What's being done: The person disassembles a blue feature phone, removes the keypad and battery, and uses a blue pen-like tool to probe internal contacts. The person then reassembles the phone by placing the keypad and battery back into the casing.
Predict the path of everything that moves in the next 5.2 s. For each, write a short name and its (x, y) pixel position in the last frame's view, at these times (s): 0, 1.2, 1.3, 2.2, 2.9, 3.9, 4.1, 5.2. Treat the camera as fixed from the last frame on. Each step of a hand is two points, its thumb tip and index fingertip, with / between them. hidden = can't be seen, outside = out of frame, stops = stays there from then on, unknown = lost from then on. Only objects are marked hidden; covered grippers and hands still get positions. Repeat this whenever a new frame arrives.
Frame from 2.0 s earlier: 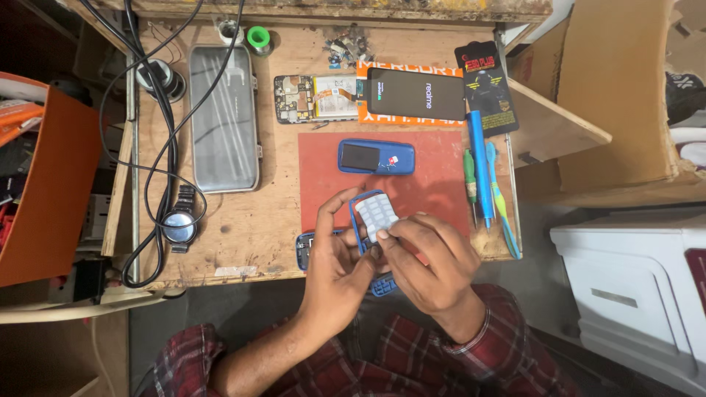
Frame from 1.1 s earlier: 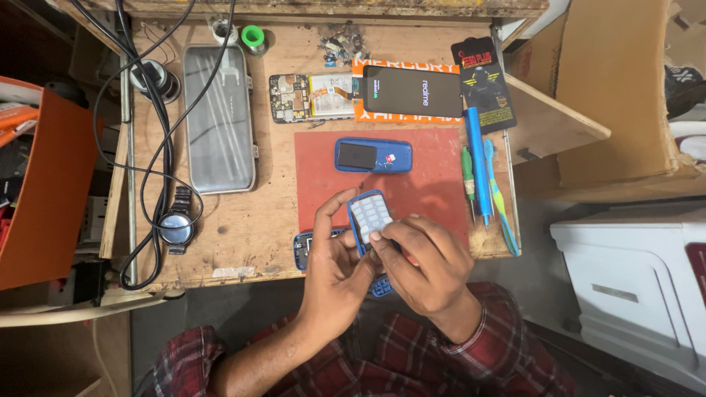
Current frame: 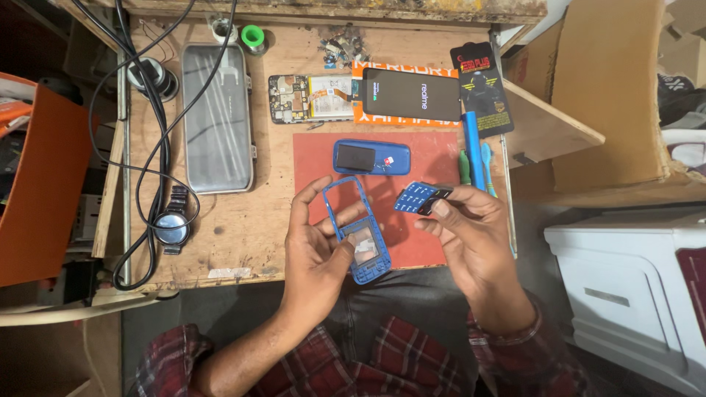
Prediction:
blue phone front casing: (356, 229) (299, 202) stops
rubber phone keypad: (421, 198) (399, 199) (374, 215) (316, 252) (321, 258) (326, 264) stops
left hand: (349, 243)/(326, 179) (345, 212)/(350, 185) (362, 237)/(361, 203) (319, 257)/(319, 242) (324, 263)/(325, 244) (327, 269)/(323, 249) stops
right hand: (443, 205)/(439, 195) (413, 209)/(417, 194) (387, 228)/(392, 214) (359, 195)/(356, 186) (360, 254)/(343, 245) (353, 258)/(343, 251) (356, 260)/(351, 249) (364, 253)/(344, 242)

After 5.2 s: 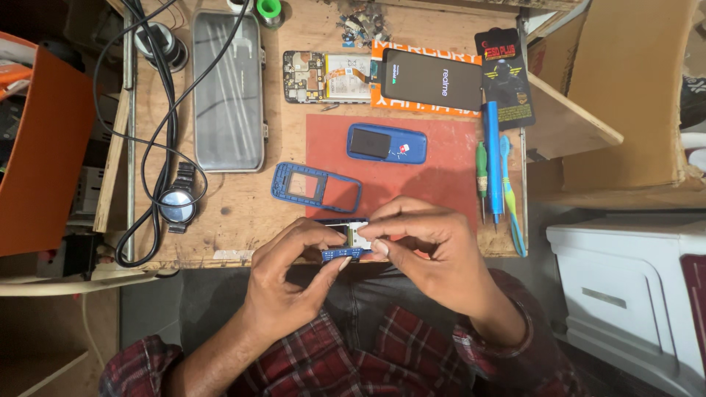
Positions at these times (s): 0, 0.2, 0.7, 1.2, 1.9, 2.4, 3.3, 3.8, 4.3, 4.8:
left hand: (342, 258)/(338, 237) (344, 259)/(338, 238) (346, 262)/(344, 246) (347, 265)/(348, 250) stops
right hand: (381, 243)/(362, 231) (380, 245)/(369, 222) (382, 257)/(368, 247) (376, 258)/(380, 241) (376, 262)/(375, 234) (377, 265)/(372, 227) (373, 256)/(374, 234) (373, 263)/(365, 242) stops

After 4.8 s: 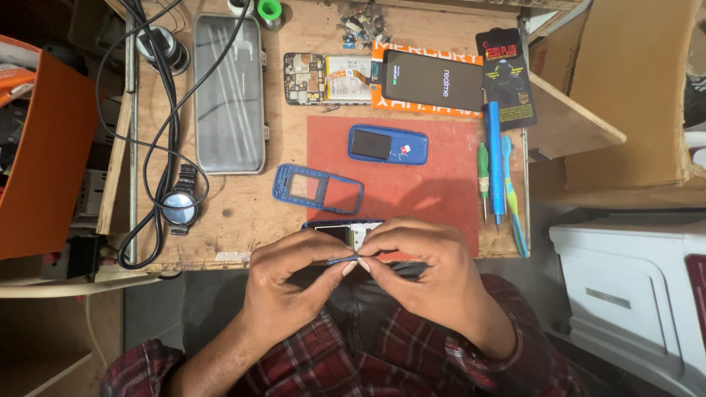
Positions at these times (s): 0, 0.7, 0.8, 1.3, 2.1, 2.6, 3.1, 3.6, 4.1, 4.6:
blue phone front casing: (319, 190) (319, 190) (319, 190) (319, 190) (319, 190) (319, 190) (329, 185) (365, 195) (392, 186) (385, 171)
rubber phone keypad: (344, 259) (346, 261) (347, 259) (346, 252) (363, 257) (425, 228) (452, 210) (447, 212) (436, 222) (405, 217)
left hand: (349, 263)/(350, 252) (351, 270)/(349, 253) (350, 267)/(349, 250) (341, 262)/(340, 242) (350, 276)/(341, 250) (323, 224)/(319, 191) (330, 206)/(328, 166) (388, 214)/(393, 176) (423, 207)/(421, 202) (399, 203)/(391, 197)
right hand: (369, 263)/(364, 247) (368, 263)/(363, 249) (367, 265)/(361, 245) (362, 261)/(361, 246) (369, 265)/(369, 249) (438, 237)/(441, 222) (455, 218)/(459, 202) (449, 219)/(458, 206) (440, 233)/(452, 229) (407, 251)/(415, 225)

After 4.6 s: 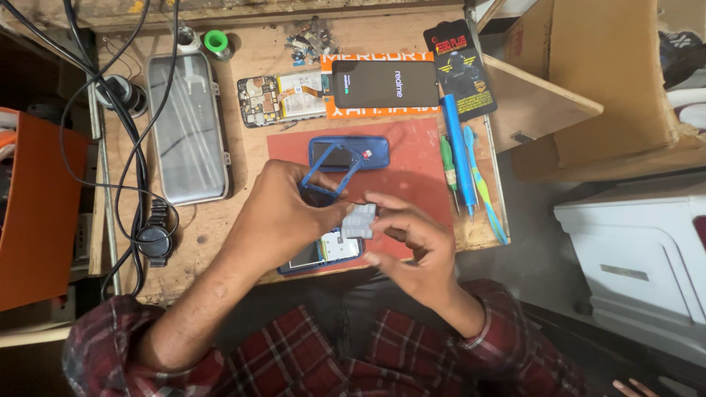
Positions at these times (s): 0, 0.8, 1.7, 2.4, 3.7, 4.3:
blue phone front casing: (331, 179) (347, 206) (378, 229) stops
rubber phone keypad: (360, 221) (388, 208) (375, 214) stops
left hand: (349, 208)/(343, 204) (356, 201)/(362, 176) (387, 249)/(386, 181) (389, 249)/(392, 185) (382, 246)/(379, 183) (383, 240)/(379, 180)
right hand: (369, 254)/(373, 227) (406, 214)/(401, 200) (397, 222)/(397, 210) (393, 223)/(392, 214) (383, 242)/(388, 206) (371, 243)/(393, 203)

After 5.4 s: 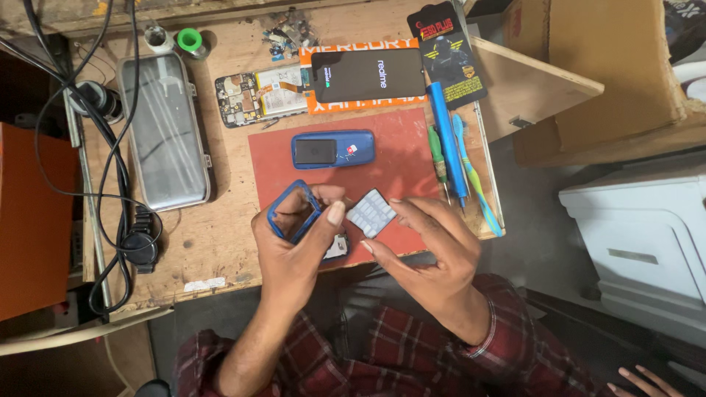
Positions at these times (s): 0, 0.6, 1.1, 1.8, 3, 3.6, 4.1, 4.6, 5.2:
blue phone front casing: (298, 214) (303, 216) (303, 216) (330, 222) (374, 233) (375, 233) (376, 235) (371, 249) (369, 249)
rubber phone keypad: (372, 213) (371, 214) (372, 211) (366, 220) (362, 226) stops
left hand: (335, 211)/(336, 200) (343, 207)/(345, 212) (342, 204)/(343, 207) (281, 205)/(345, 176) (321, 229)/(377, 189) (323, 228)/(379, 188) (329, 237)/(379, 197) (372, 235)/(382, 193) (368, 237)/(363, 244)
right hand: (369, 242)/(396, 200) (370, 240)/(396, 203) (372, 234)/(396, 200) (365, 248)/(389, 206) (365, 260)/(388, 211) (364, 258)/(386, 210) (364, 258)/(388, 214) (384, 243)/(385, 215) (384, 237)/(382, 222)

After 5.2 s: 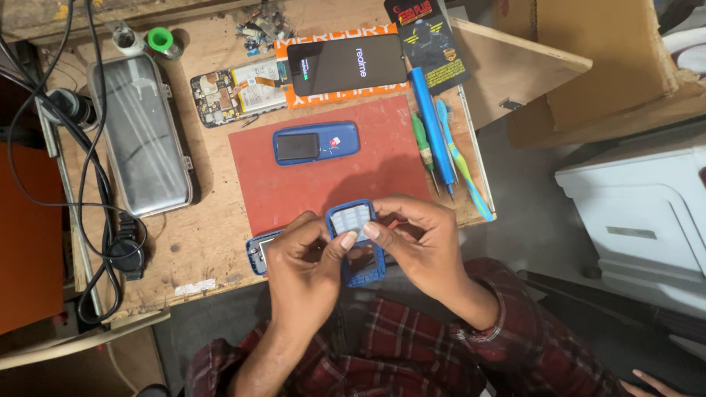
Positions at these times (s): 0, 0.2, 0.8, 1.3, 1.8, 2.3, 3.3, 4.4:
blue phone front casing: (356, 244) (363, 247) (360, 242) (346, 240) (350, 243) (307, 245) (344, 197) (370, 205)
rubber phone keypad: (351, 222) (359, 226) (367, 222) (358, 226) (358, 240) (355, 268) (361, 235) (366, 244)
left hand: (354, 232)/(350, 239) (359, 237)/(355, 235) (357, 239)/(350, 232) (336, 231)/(334, 226) (339, 237)/(339, 222) (319, 295)/(325, 275) (345, 240)/(345, 240) (350, 242)/(348, 241)
right hand: (371, 230)/(369, 215) (370, 228)/(380, 224) (382, 215)/(380, 203) (361, 238)/(360, 211) (369, 232)/(362, 215) (379, 254)/(350, 232) (376, 245)/(374, 237) (384, 240)/(372, 239)

